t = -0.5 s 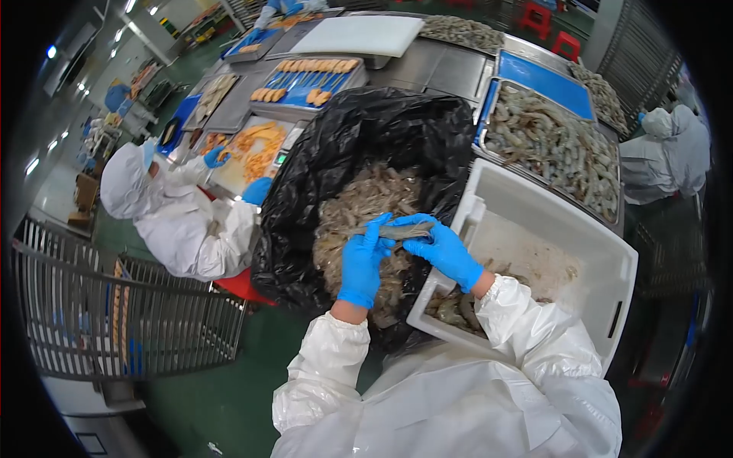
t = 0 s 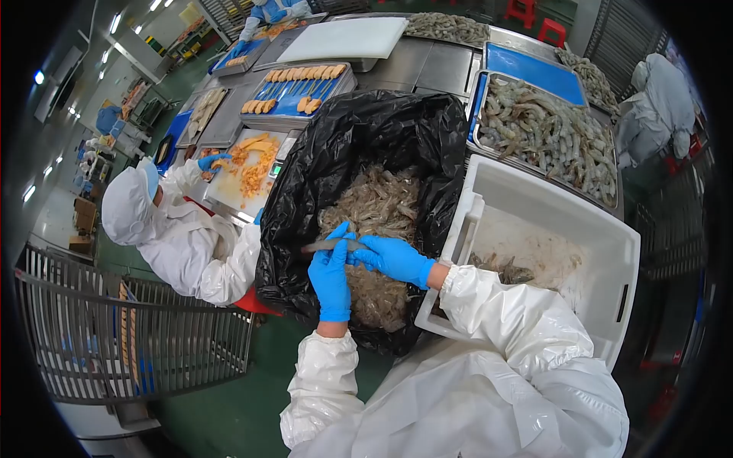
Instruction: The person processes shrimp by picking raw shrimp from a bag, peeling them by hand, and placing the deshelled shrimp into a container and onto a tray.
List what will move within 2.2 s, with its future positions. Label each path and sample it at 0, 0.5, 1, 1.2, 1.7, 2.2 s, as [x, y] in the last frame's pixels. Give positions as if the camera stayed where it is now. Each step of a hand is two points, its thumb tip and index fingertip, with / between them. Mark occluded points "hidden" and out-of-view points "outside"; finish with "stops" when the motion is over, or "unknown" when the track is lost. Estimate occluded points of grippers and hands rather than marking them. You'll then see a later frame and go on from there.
raw grey shrimp: [337, 245] [347, 240] [360, 237] [365, 247] [363, 244] [369, 251]
left hand: [341, 242]/[342, 229] [339, 232]/[352, 226] [362, 236]/[363, 243] [367, 242]/[361, 255] [356, 238]/[362, 235] [362, 244]/[367, 253]
right hand: [356, 253]/[357, 254] [369, 253]/[378, 256] [369, 250]/[376, 244] [375, 255]/[382, 254] [381, 246]/[380, 237] [374, 253]/[380, 248]

